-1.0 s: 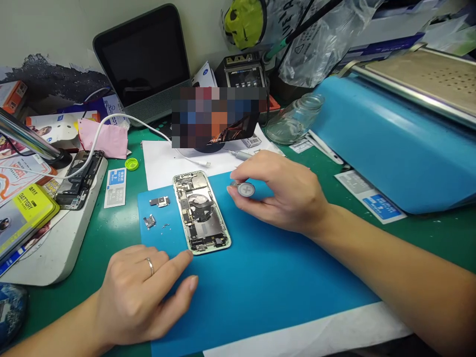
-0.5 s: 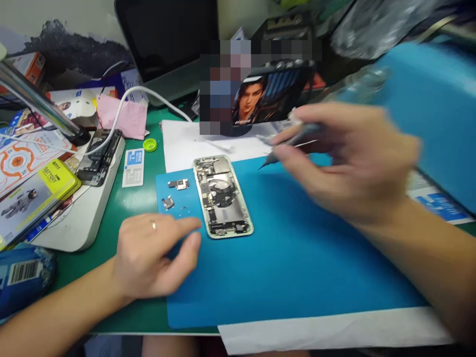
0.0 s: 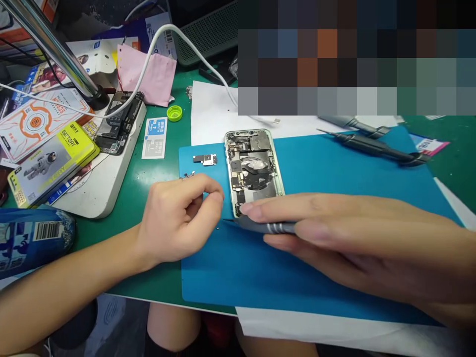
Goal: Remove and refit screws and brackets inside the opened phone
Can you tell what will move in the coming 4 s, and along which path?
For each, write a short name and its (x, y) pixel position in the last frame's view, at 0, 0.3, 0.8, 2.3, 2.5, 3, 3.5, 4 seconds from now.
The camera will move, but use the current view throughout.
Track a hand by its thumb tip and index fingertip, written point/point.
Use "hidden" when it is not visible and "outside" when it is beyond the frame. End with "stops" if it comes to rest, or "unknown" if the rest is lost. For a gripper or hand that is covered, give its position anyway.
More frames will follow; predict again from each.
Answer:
light gray precision screwdriver: (271, 227) (265, 220) (334, 198) (362, 176) (359, 177) (372, 174) (369, 174) hidden
left hand: (216, 194)/(218, 208) (219, 196)/(221, 209) (262, 232)/(252, 193) (253, 226)/(257, 216) (252, 226)/(256, 217) (252, 225)/(254, 216) (251, 224)/(253, 221) (254, 226)/(254, 223)

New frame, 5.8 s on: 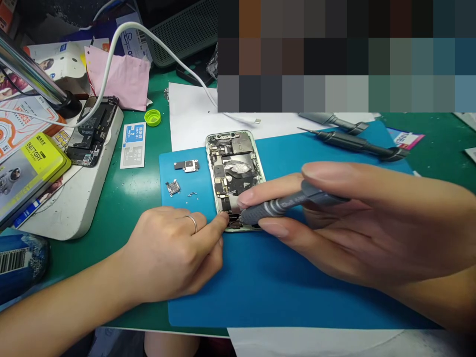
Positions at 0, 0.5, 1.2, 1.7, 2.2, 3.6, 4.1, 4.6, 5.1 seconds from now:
light gray precision screwdriver: (286, 204) (278, 210) (277, 196) (278, 195) (250, 232) (257, 227) (262, 222) stops
left hand: (219, 236)/(228, 218) (217, 235)/(228, 219) (216, 236)/(227, 219) (217, 238)/(228, 222) (214, 238)/(226, 226) (215, 235)/(226, 224) (215, 237)/(219, 233) (215, 236)/(219, 234) (214, 237)/(223, 232)

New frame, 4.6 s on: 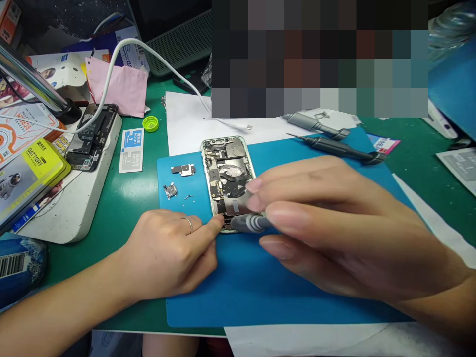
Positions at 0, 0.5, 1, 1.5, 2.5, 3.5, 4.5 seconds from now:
light gray precision screwdriver: (254, 222) (254, 221) (301, 198) (363, 166) hidden (285, 150) (285, 150)
gray precision screwdriver with silver cap: (312, 124) (312, 124) (312, 124) (312, 124) (312, 124) (313, 110) hidden
left hand: (212, 237)/(215, 235) (210, 238)/(219, 234) (213, 238)/(217, 237) (210, 235)/(223, 221) stops

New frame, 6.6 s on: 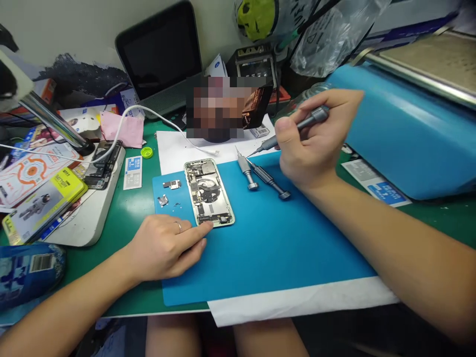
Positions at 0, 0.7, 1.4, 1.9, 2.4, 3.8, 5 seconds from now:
gray precision screwdriver with silver cap: (294, 129) (280, 151) hidden hidden hidden hidden (283, 164)
left hand: (201, 239)/(211, 227) (178, 207)/(175, 189) (269, 300)/(250, 245) (244, 281)/(224, 227) (239, 269)/(221, 216) (251, 283)/(240, 227) (227, 260)/(222, 218)
right hand: (278, 118)/(291, 110) (270, 153)/(275, 156) (261, 170)/(252, 165) (255, 176)/(245, 171) (252, 186)/(235, 176) (252, 188)/(240, 191) (276, 168)/(255, 165)

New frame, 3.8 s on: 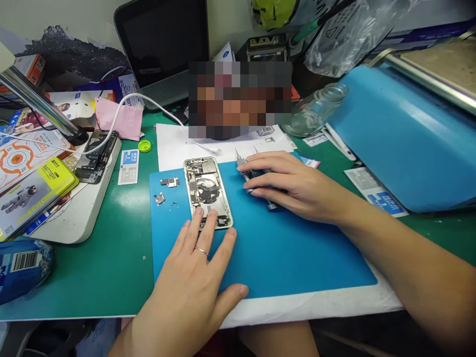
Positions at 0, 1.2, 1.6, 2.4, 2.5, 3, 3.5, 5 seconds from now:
gray precision screwdriver with silver cap: hidden (293, 168) (312, 167) (318, 165) (319, 164) (331, 160) (332, 159) (323, 161)
long metal bracket: (170, 181) (170, 181) (171, 182) (175, 182) (182, 186) (217, 211) (219, 217) hidden
left hand: (247, 288)/(240, 231) (224, 264)/(222, 221) (178, 201)/(176, 181) (179, 186)/(171, 183) (189, 192)/(181, 187) (223, 216)/(213, 211) (229, 221)/(220, 217) (228, 229)/(223, 216)
right hand: (255, 191)/(242, 192) (287, 172)/(262, 166) (319, 158)/(278, 158) (327, 150)/(285, 152) (331, 150)/(288, 151) (341, 146)/(298, 149) (340, 144)/(298, 149) (333, 148)/(291, 153)

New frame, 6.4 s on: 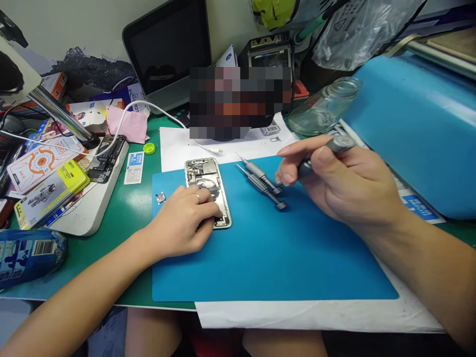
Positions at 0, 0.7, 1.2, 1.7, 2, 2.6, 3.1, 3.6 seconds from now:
gray precision screwdriver with silver cap: (312, 161) (243, 227) (239, 227) (235, 225) (250, 207) (259, 197) (283, 170) (267, 180)
right hand: (310, 155)/(280, 158) (224, 221)/(219, 219) (222, 218)/(219, 222) (221, 215)/(222, 220) (238, 202)/(235, 208) (253, 192)/(243, 195) (265, 177)/(256, 144) (257, 187)/(245, 174)

